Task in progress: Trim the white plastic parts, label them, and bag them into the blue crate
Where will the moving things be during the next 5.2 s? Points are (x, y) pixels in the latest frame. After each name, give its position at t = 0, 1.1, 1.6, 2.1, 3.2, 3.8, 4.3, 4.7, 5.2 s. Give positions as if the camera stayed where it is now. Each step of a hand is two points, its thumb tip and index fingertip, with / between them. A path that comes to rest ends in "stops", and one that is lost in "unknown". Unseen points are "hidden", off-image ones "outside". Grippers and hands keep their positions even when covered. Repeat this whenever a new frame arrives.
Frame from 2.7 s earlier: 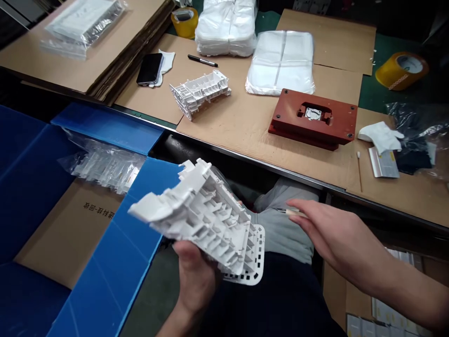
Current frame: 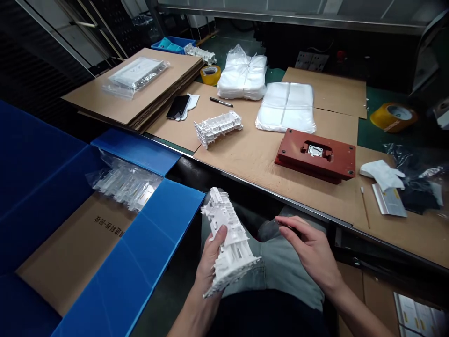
white plastic molded part: (228, 242) (200, 240) (197, 242) (195, 243) (196, 241) (220, 242) (248, 299) stops
cream-handled utility knife: (282, 223) (277, 252) (277, 253) (274, 253) (272, 268) (313, 246) (311, 220) (302, 217) (304, 217)
left hand: (230, 228)/(233, 224) (227, 245)/(189, 218) (225, 245)/(186, 220) (224, 244)/(186, 220) (226, 243)/(188, 220) (200, 232)/(203, 213) (228, 246)/(266, 262) (226, 245)/(272, 261) (227, 243)/(270, 256)
right hand: (281, 228)/(274, 219) (271, 273)/(276, 238) (270, 272)/(275, 237) (267, 273)/(273, 237) (261, 286)/(264, 257) (285, 251)/(287, 244) (289, 255)/(273, 226) (283, 274)/(264, 236) (282, 268)/(266, 236)

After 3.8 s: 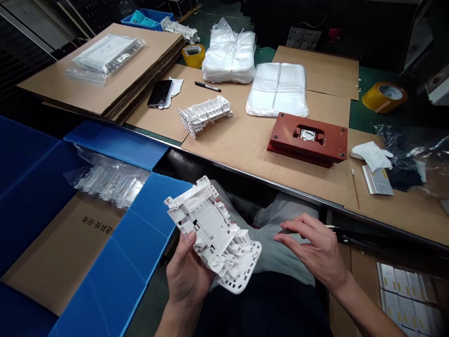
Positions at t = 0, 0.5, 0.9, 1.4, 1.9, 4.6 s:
white plastic molded part: (213, 234) (242, 287) (242, 293) (243, 290) (248, 281) (265, 245)
cream-handled utility knife: (305, 229) (303, 204) (294, 203) (296, 202) (288, 230) (348, 257)
long cotton swab: (355, 188) (355, 188) (355, 188) (355, 188) (355, 188) (300, 217)
left hand: (189, 225)/(193, 205) (220, 237)/(259, 249) (217, 236)/(265, 248) (218, 235)/(263, 243) (221, 238)/(262, 248) (245, 246)/(269, 220)
right hand: (278, 237)/(280, 230) (282, 240)/(266, 214) (276, 260)/(256, 224) (275, 254)/(258, 224) (276, 241)/(267, 227) (315, 237)/(306, 232)

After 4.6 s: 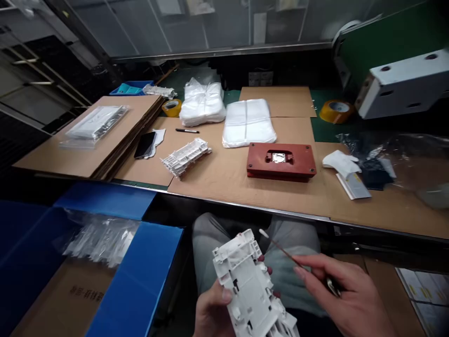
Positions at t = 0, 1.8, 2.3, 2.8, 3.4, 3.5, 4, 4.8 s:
white plastic molded part: (251, 288) hidden hidden (268, 255) (252, 286) (254, 285) (254, 286) (263, 303)
cream-handled utility knife: (331, 286) hidden hidden (369, 295) (300, 280) (301, 280) (295, 285) (288, 280)
long cotton swab: (281, 249) (330, 183) stops
metal plate with yellow strips: hidden hidden hidden (344, 251) (262, 275) (263, 276) (257, 277) (260, 284)
right hand: (298, 268)/(291, 263) (442, 336)/outside (424, 312)/(431, 315) (364, 259)/(348, 267) (272, 280)/(269, 265) (273, 283)/(271, 267) (266, 292)/(268, 278) (267, 291)/(257, 270)

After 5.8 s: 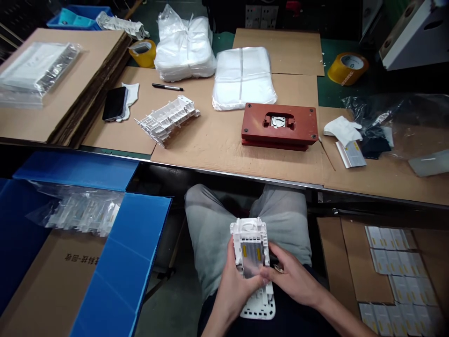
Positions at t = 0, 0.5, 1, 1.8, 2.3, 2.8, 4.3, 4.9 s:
white plastic molded part: (253, 267) (256, 271) (260, 280) (241, 243) (241, 221) (241, 194) (240, 222) (240, 233)
cream-handled utility knife: (277, 268) (280, 274) (286, 288) (371, 170) hidden hidden hidden (318, 271)
metal plate with yellow strips: (253, 257) (255, 261) (260, 270) (238, 243) (235, 219) (231, 188) (232, 212) hidden
strip of black stickers: hidden hidden hidden hidden hidden (405, 128) (313, 167) (295, 174)
left hand: (268, 272)/(241, 233) (274, 282)/(257, 249) (278, 290)/(262, 256) (256, 260)/(242, 243) unknown
right hand: (259, 266)/(252, 241) (263, 272)/(256, 249) (268, 282)/(259, 254) (352, 162)/(345, 163) (387, 134)/(391, 134) (404, 127)/(402, 130) (313, 200)/(305, 194) (285, 263)/(281, 253)

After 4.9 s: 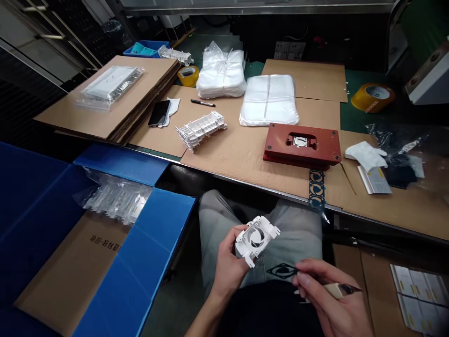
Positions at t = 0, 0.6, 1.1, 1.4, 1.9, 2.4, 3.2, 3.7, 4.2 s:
white plastic molded part: (256, 240) (257, 248) (259, 249) (260, 250) (260, 251) (261, 251) (262, 252) (262, 251) (260, 238)
cream-handled utility knife: (335, 291) (308, 275) (306, 273) (304, 270) (306, 268) (306, 268) (306, 267) (307, 266) (318, 245)
black square ring sticker: (282, 271) (266, 258) (268, 255) (265, 254) (266, 253) (266, 253) (267, 253) (266, 253) (242, 229)
left hand: (264, 253)/(254, 234) (260, 254)/(255, 244) (262, 256)/(254, 255) (261, 255)/(254, 254) (262, 255)/(254, 254) (263, 256)/(255, 254) (264, 255)/(256, 256) (264, 255)/(257, 258) (262, 247)/(252, 231)
right hand: (300, 276)/(295, 266) (283, 261)/(284, 239) (283, 256)/(285, 234) (281, 254)/(283, 229) (282, 253)/(285, 230) (283, 253)/(285, 230) (281, 251)/(286, 227) (281, 251)/(286, 227) (301, 234)/(298, 219)

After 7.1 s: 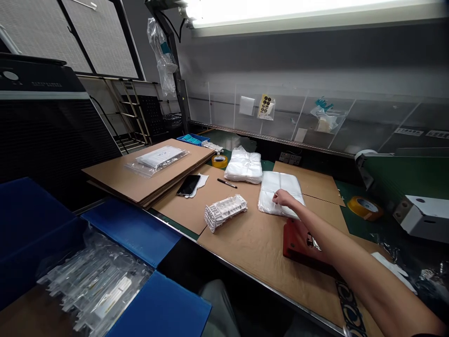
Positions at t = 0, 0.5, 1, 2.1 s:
cream-handled utility knife: hidden (298, 196) outside outside
clear plastic bag: (279, 195) (277, 195) (292, 275) outside
right hand: (268, 199)/(270, 197) (279, 187)/(280, 191) outside outside

